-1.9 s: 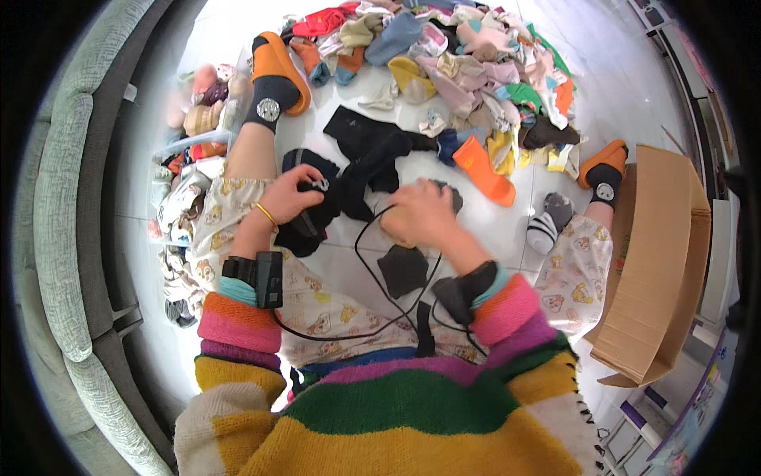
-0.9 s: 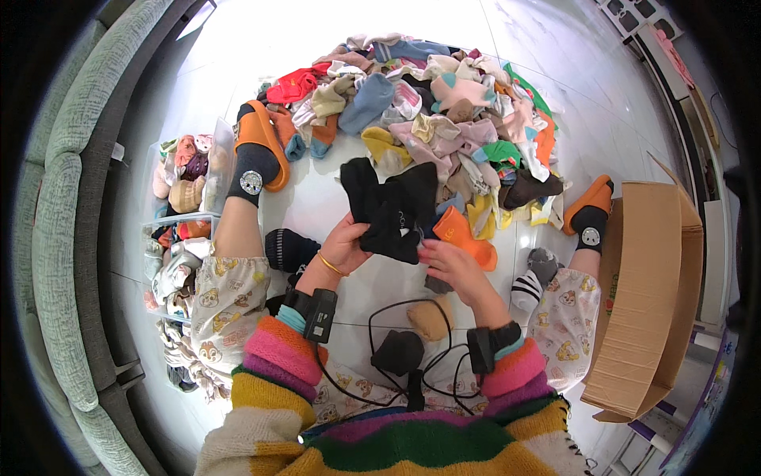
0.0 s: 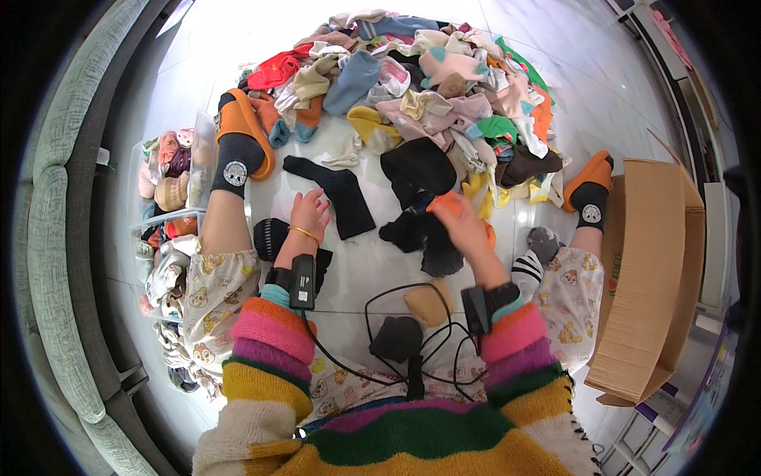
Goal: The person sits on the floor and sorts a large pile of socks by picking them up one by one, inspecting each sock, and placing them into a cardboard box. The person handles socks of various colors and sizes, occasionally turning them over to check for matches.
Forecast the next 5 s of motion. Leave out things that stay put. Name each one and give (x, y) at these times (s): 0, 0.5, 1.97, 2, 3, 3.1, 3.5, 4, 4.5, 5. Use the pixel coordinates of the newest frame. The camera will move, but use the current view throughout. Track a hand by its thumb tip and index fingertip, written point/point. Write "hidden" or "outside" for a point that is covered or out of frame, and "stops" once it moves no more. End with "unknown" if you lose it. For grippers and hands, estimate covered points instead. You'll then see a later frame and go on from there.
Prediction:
black sock with white lettering: (422, 234) (416, 192) (391, 228) stops
plain black sock: (419, 169) (398, 181) (380, 252) stops
pale pink sock: (454, 117) (454, 117) (454, 117) (452, 114) (519, 125) (570, 146) (392, 180) (683, 217) hidden hidden
pale pink sock: (410, 125) (410, 125) (410, 125) (410, 125) (410, 125) (410, 125) (405, 123) (670, 175) hidden hidden
left hand: (318, 190)/(310, 188) (371, 211)/(397, 206) (330, 225)/(313, 213) (332, 224)/(317, 212) (366, 227)/(371, 220) (373, 227)/(378, 220) (368, 232)/(372, 225) (385, 238)/(390, 231) (387, 246)/(392, 239) (364, 235)/(368, 229)
right hand: (435, 208)/(442, 202) (444, 224)/(446, 215) (463, 129)/(467, 103) (457, 132)/(461, 106) (551, 117)/(555, 133) (570, 130)/(573, 140) (411, 147)/(420, 134) (705, 226)/(701, 206) (635, 215)/(636, 196) (512, 98)/(526, 89)

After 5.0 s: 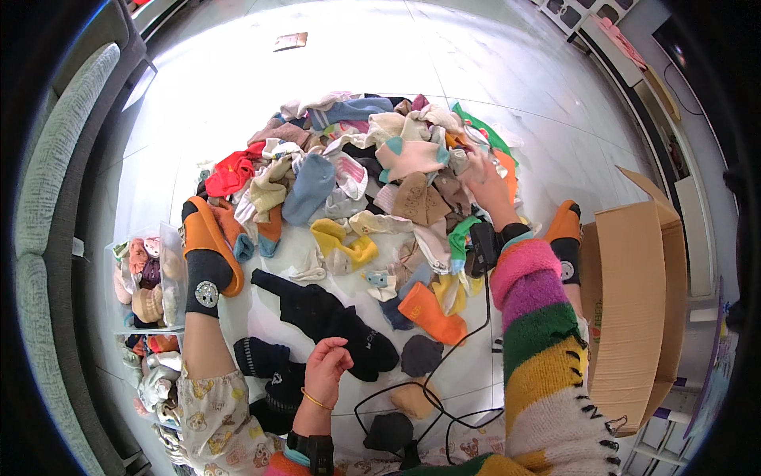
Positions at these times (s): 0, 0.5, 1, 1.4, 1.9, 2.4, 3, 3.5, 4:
peach sock with teal trim: (471, 164) (454, 284) (337, 325) (329, 331) (425, 363) (677, 301) hidden hidden hidden
peach sock with teal trim: (411, 158) (411, 158) (411, 158) (401, 166) (430, 321) (678, 275) hidden hidden hidden
small patterned white sock: hidden hidden hidden hidden hidden hidden (446, 253) (441, 273) hidden
ribbed pale beige sock: (430, 248) (430, 248) (430, 248) (430, 248) (430, 248) (430, 248) (430, 248) (430, 248) (444, 235)
left hand: (341, 350)/(344, 342) (406, 308)/(405, 281) (313, 311)/(325, 306) (319, 318)/(327, 317) (403, 370)/(427, 343) (397, 388)/(409, 377) (358, 360)/(364, 354) (367, 365)/(373, 360) (372, 367)/(378, 360)
right hand: (474, 173)/(488, 159) (485, 273)/(474, 240) (421, 231)/(417, 213) (417, 168)/(418, 165) (450, 358)/(443, 324) (652, 279)/(637, 264) (446, 256)/(450, 238) (445, 275)/(441, 260) (461, 222)/(455, 226)

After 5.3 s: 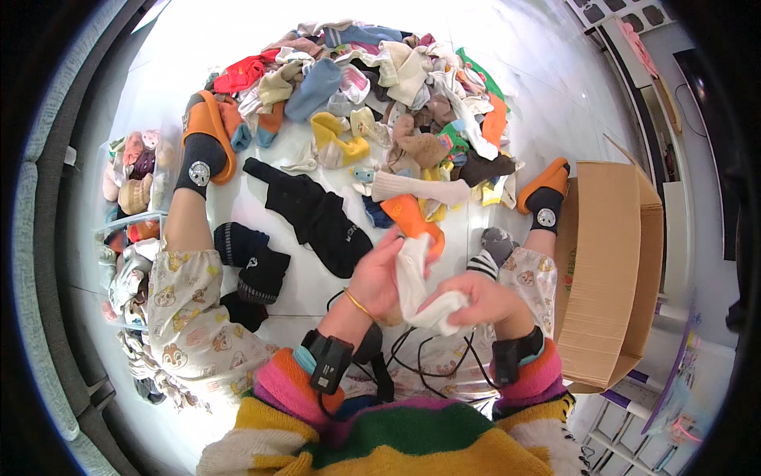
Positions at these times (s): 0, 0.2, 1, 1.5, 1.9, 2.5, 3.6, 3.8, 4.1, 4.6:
small patterned white sock: hidden hidden (494, 298) (506, 285) (503, 286) (502, 286) (616, 271) (606, 273) (587, 276) (522, 286)
long white sock: (419, 292) (388, 267) (407, 253) (426, 243) (416, 250) (416, 244) (652, 263) hidden hidden hidden
long cream sock: (468, 123) (468, 123) (468, 123) (468, 123) (468, 123) (468, 123) (468, 123) (468, 123) (468, 123) (487, 240)
left hand: (397, 236)/(404, 218) (365, 227)/(352, 197) (294, 216)/(305, 199) (321, 241)/(326, 232) (298, 226)/(306, 219) (311, 224)/(319, 227) (357, 243)/(363, 240) (356, 252)/(361, 250) (347, 247)/(351, 244) (450, 254)/(450, 201)
right hand: (453, 314)/(435, 297) (448, 332)/(433, 322) (506, 251)/(501, 246) (524, 231)/(506, 227) (521, 238)/(505, 236) (522, 239)/(507, 236) (625, 239)/(628, 231) (508, 176)/(516, 163) (484, 148)/(487, 146) (500, 251)/(488, 237)

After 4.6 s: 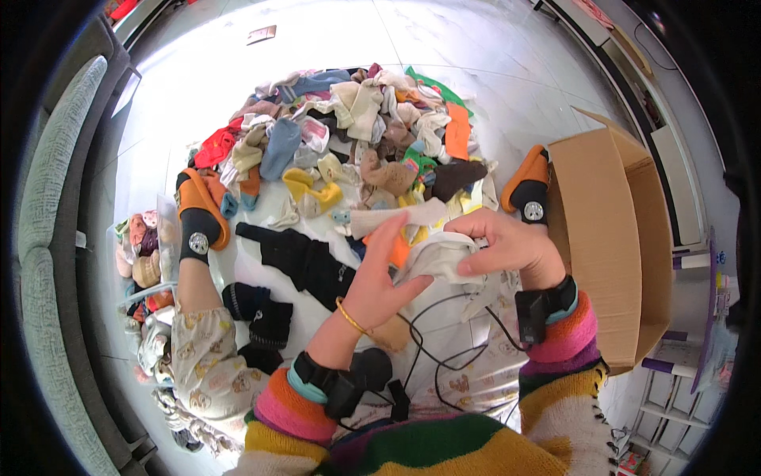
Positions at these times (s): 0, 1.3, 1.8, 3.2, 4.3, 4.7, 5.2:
small patterned white sock: (490, 292) hidden (469, 314) (657, 281) hidden hidden hidden
long white sock: hidden hidden hidden hidden (576, 238) (595, 241) (604, 270)
long cream sock: (440, 256) (416, 271) (451, 314) (394, 308) (485, 257) (483, 268) (474, 268)
left hand: (419, 275)/(406, 227) (310, 270)/(316, 269) (413, 301)/(412, 285) (379, 292)/(393, 279) (487, 249)/(489, 242) (485, 253)/(486, 244) (474, 259)/(476, 249)
right hand: (458, 262)/(445, 252) (507, 232)/(504, 228) (449, 283)/(445, 281) (668, 264)/(670, 258) (575, 255)/(576, 243) (609, 246)/(607, 246) (584, 258)/(590, 248)

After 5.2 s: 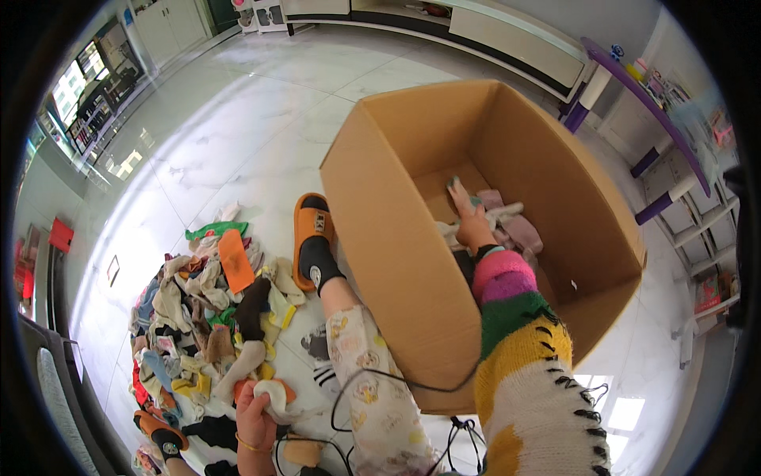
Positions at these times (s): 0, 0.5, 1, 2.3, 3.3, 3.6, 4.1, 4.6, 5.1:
long white sock: (497, 214) (476, 199) (185, 423) (192, 450) (506, 222) hidden hidden hidden hidden
long cream sock: (276, 399) (244, 402) (169, 472) (215, 468) (217, 462) (220, 467) (230, 474) outside outside
ribbed pale beige sock: (240, 369) (240, 369) (240, 369) (240, 369) (240, 369) (240, 369) (220, 379) (228, 458) (228, 452)
left hand: (265, 395)/(262, 386) (225, 402)/(225, 379) (131, 468)/(138, 443) (197, 457)/(206, 454) (192, 455)/(202, 439) (206, 466)/(211, 455) (221, 468)/(221, 457) (206, 463)/(206, 459) (209, 470)/(214, 463)
right hand: (463, 227)/(462, 210) (476, 189)/(483, 185) (118, 447)/(129, 408) (155, 429)/(155, 422) (533, 187)/(526, 174) (293, 296)/(293, 280) (222, 376)/(225, 373) (254, 459)/(255, 449) (228, 423)/(214, 384)

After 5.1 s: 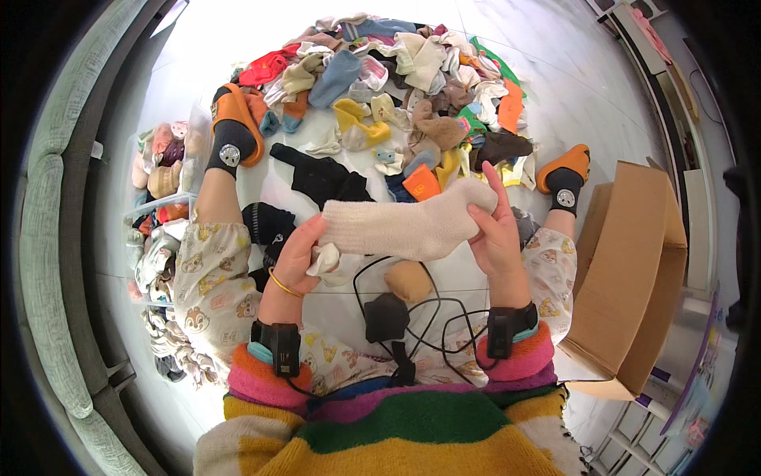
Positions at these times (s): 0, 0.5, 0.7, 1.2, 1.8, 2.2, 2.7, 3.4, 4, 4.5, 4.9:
long cream sock: (325, 261) (348, 281) (376, 283) (357, 273) (364, 285) (311, 298) (299, 271) (314, 274) (341, 261) (332, 282) (318, 274)
ribbed pale beige sock: (410, 226) (410, 233) (378, 236) (396, 226) (403, 271) (334, 276) (314, 238) (318, 234) (335, 193) stops
orange sock: (422, 183) (422, 183) (422, 183) (422, 183) (422, 183) (422, 183) (463, 216) (457, 217) stops
blue sock: (398, 187) (398, 187) (398, 187) (398, 187) (398, 187) (398, 187) (398, 187) (432, 195) (426, 190) stops
tan sock with brown pattern: hidden hidden hidden hidden hidden (421, 151) (421, 151) (421, 151) (443, 161) (386, 231) (324, 245)
left hand: (321, 219)/(340, 218) (361, 246)/(374, 230) (387, 255)/(394, 243) (354, 246)/(361, 243) (377, 254)/(388, 230) (324, 273)/(331, 256) (296, 240)/(299, 226) (307, 244)/(312, 226) (335, 246)/(336, 223) (336, 245)/(344, 239) (314, 240)/(320, 235)
right hand: (470, 208)/(484, 166) (458, 208)/(479, 172) (384, 254)/(391, 228) (429, 221)/(428, 204) (445, 250)/(431, 253) (457, 243)/(460, 226) (488, 234)/(491, 229) (459, 196)/(454, 189) (450, 174)/(449, 158) (460, 191)/(443, 188) (427, 171)/(421, 155)

